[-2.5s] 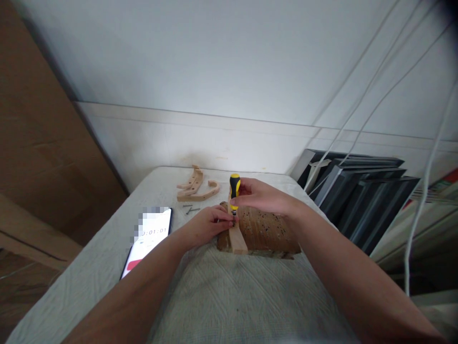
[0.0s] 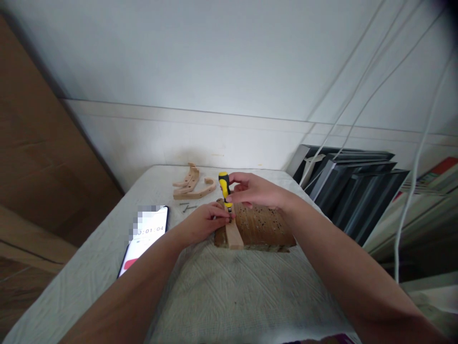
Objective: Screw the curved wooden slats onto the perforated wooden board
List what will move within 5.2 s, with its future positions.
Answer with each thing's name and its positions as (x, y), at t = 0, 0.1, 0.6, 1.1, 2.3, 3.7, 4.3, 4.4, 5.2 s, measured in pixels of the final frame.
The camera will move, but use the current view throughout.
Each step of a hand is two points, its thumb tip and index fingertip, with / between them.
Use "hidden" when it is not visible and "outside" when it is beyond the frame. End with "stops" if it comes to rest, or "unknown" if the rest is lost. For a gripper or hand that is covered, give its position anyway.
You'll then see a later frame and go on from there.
right hand: (226, 201)/(221, 191) (226, 198)/(221, 191) (226, 203)/(226, 196) (226, 204)/(226, 190) (225, 203)/(227, 194) (224, 202)/(227, 195) (226, 198)/(227, 194) (230, 202)/(228, 199) (224, 205)/(229, 201)

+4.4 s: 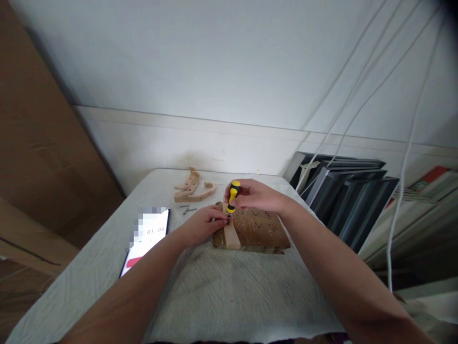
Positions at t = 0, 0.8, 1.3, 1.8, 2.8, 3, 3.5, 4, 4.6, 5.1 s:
right hand: (229, 205)/(227, 202) (223, 208)/(227, 204) (225, 207)/(228, 200) (223, 206)/(227, 200) (221, 208)/(229, 202) (223, 205)/(227, 203) (226, 212)/(227, 211) (230, 209)/(225, 210) (220, 211)/(227, 209) (223, 211)/(225, 209)

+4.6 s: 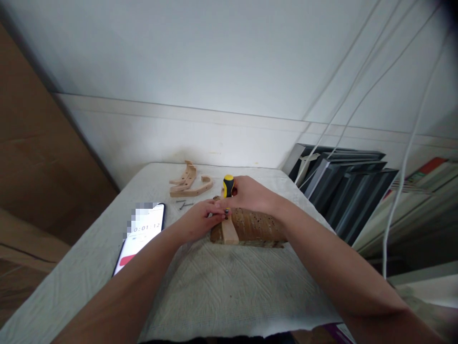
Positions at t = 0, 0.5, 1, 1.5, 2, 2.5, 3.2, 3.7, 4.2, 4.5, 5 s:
yellow and black screwdriver: (228, 190) (231, 191) (230, 189) (234, 179) (232, 180) (224, 163) (240, 188) (253, 200) (266, 192) (276, 198) (270, 191)
curved wooden slat: (196, 192) (196, 192) (196, 192) (196, 192) (196, 192) (196, 192) (200, 190) (203, 188) (207, 176) (232, 183) (248, 206)
left hand: (228, 216)/(229, 224) (228, 216)/(230, 225) (227, 215)/(229, 224) (225, 215)/(228, 214) (225, 213)/(228, 208) (180, 167)/(186, 170) (195, 190)/(201, 192) (193, 197)/(198, 191) (200, 187)/(202, 184) (228, 197)/(223, 187) (246, 215)/(240, 218)
right hand: (218, 205)/(225, 203) (220, 205)/(223, 204) (220, 204)/(227, 204) (225, 186)/(231, 188) (224, 189)/(230, 188) (213, 170)/(218, 177) (227, 195)/(228, 193) (242, 203)/(241, 202) (259, 193)/(257, 193) (265, 184)/(261, 198) (250, 191)/(249, 199)

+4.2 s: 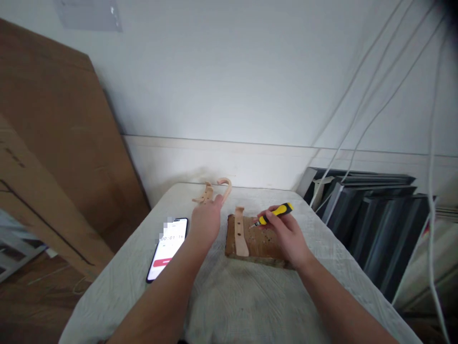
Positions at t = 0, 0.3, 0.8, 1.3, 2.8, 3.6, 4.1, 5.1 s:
yellow and black screwdriver: (274, 213) (283, 219) (279, 212) (272, 214) (258, 217) (259, 215) (274, 208) (260, 226)
curved wooden slat: (225, 197) (245, 204) (259, 225) (257, 229) (254, 241) stops
left hand: (219, 206)/(220, 203) (241, 216)/(237, 207) (257, 232)/(252, 234) (252, 220)/(249, 225) (250, 223)/(244, 238) (249, 221)/(246, 234) (240, 209)/(244, 221) (210, 225)/(214, 228)
right hand: (268, 213)/(267, 214) (273, 206)/(270, 218) (260, 211)/(261, 218) (258, 214)/(256, 212) (253, 221)/(255, 221) (254, 221)/(259, 222) (266, 212)/(267, 209) (255, 226)/(250, 221)

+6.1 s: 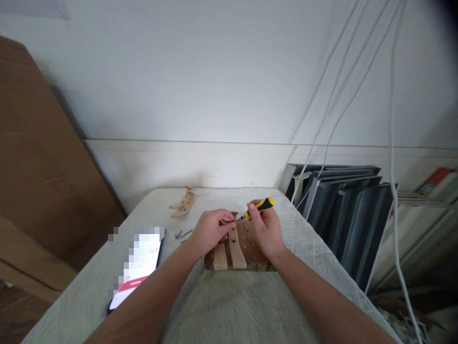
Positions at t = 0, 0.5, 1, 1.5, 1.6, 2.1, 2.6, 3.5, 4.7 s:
yellow and black screwdriver: (258, 208) (257, 208) (261, 206) (249, 209) (249, 208) (246, 206) stops
left hand: (236, 224)/(237, 225) (234, 226)/(238, 226) (236, 228)/(240, 228) (235, 228)/(238, 229) (235, 228)/(238, 227) (235, 228)/(237, 228) (235, 228)/(237, 227) (235, 228)/(237, 228) (235, 229)/(236, 235)
right hand: (250, 206)/(247, 209) (247, 207)/(246, 211) (248, 208)/(248, 205) (237, 214)/(241, 212) (238, 213)/(241, 212) (237, 212)/(236, 210) (236, 214)/(237, 206) (234, 213)/(241, 210) (238, 212)/(238, 211)

